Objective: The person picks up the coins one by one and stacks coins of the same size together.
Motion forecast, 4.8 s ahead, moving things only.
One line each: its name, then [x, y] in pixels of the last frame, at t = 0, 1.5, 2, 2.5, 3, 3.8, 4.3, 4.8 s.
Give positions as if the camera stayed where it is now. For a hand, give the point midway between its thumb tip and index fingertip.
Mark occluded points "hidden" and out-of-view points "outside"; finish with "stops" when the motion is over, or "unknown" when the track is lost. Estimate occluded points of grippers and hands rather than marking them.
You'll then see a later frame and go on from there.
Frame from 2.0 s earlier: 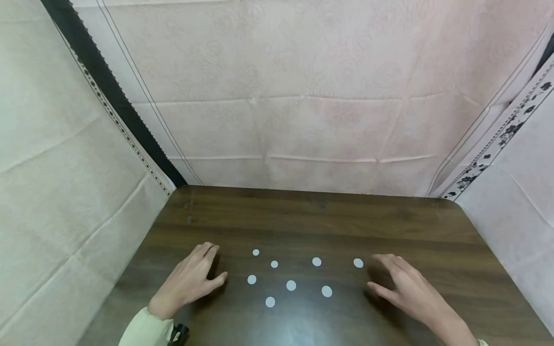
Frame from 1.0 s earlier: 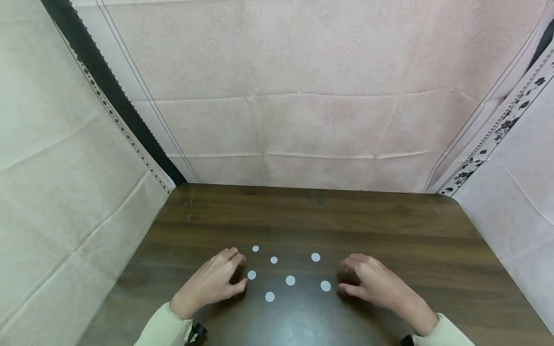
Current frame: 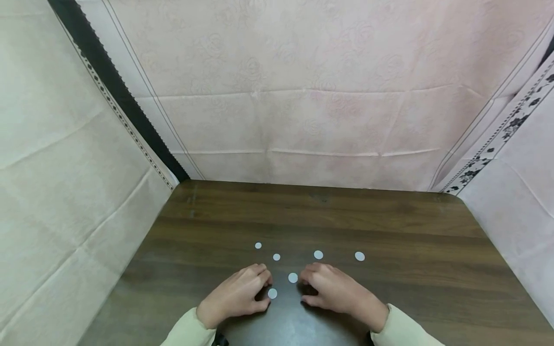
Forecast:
large silver coin: [273, 293] [270, 294] [266, 296] [261, 296] stops
left hand: [266, 292] [266, 296] [265, 296] [260, 296] [257, 296] stops
right hand: [301, 293] [277, 297] [275, 298] [270, 298] [266, 297] [264, 298] [275, 280] [276, 267]

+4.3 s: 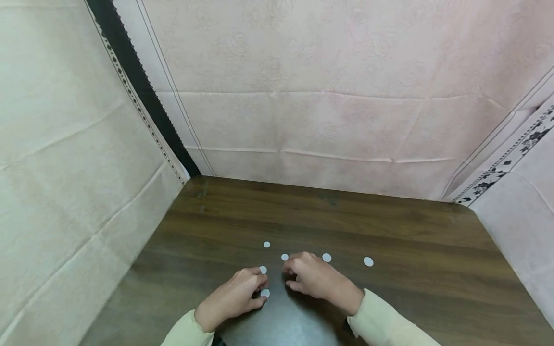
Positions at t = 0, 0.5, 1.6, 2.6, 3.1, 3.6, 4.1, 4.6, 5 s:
small silver coin: [285, 257] [285, 257] [285, 257] [284, 258] [284, 258] [285, 257] [287, 262] [287, 268] [283, 275]
right hand: [284, 280] [285, 267] [285, 262] [286, 261] [288, 260] [288, 260] [288, 264] [290, 270] [288, 275]

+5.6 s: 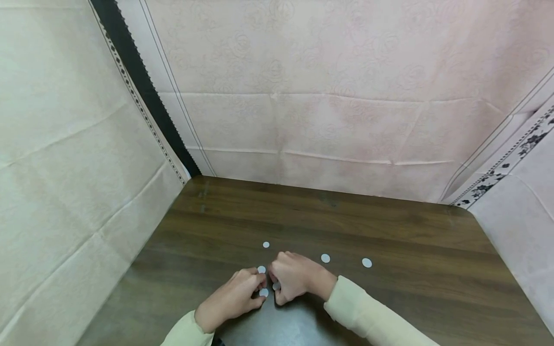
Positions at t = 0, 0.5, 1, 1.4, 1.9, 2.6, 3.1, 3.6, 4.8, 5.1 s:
small silver coin: [276, 286] [272, 290] [269, 291] [269, 291] [268, 292] [267, 292] stops
right hand: [279, 288] [274, 293] [270, 294] stops

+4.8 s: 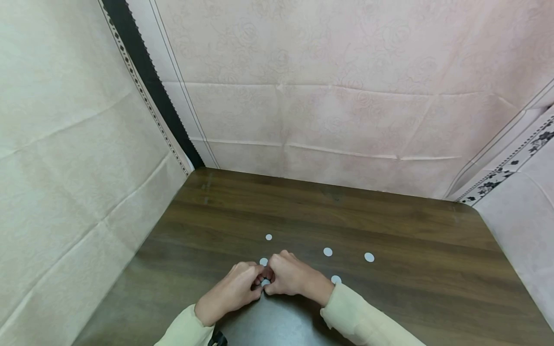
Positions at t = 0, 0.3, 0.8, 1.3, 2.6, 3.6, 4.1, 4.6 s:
small silver coin: [267, 283] [267, 282] [266, 282] [266, 283] [295, 253] [295, 253] [295, 253] hidden
right hand: [268, 286] [270, 287] [270, 286] [270, 286] [299, 257] [299, 240] [274, 249] [265, 262]

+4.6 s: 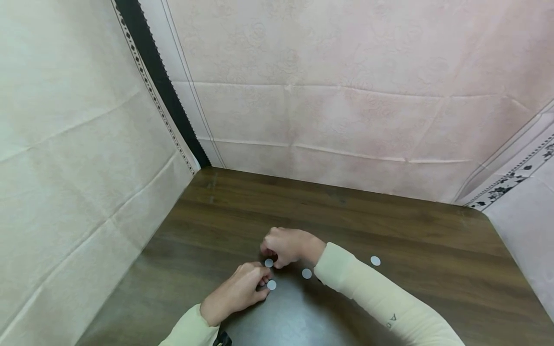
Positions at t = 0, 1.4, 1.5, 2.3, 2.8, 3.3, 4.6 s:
medium silver coin: [269, 263] [269, 264] [269, 264] [276, 266] [280, 272] [279, 279] [274, 284]
right hand: [270, 262] [271, 268] [272, 267] [279, 266] [284, 271] [284, 279] [276, 288]

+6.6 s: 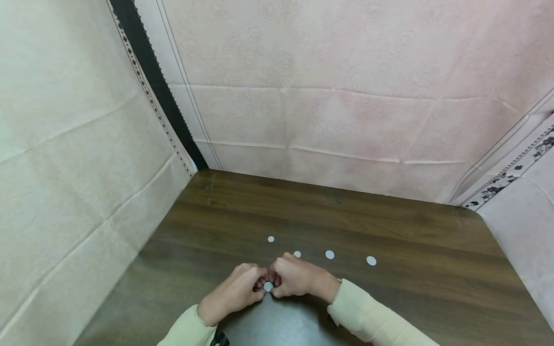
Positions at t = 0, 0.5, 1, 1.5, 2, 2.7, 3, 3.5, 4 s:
right hand: [272, 288] [271, 290] [269, 291] [275, 284] [295, 259] [297, 254] [297, 256] stops

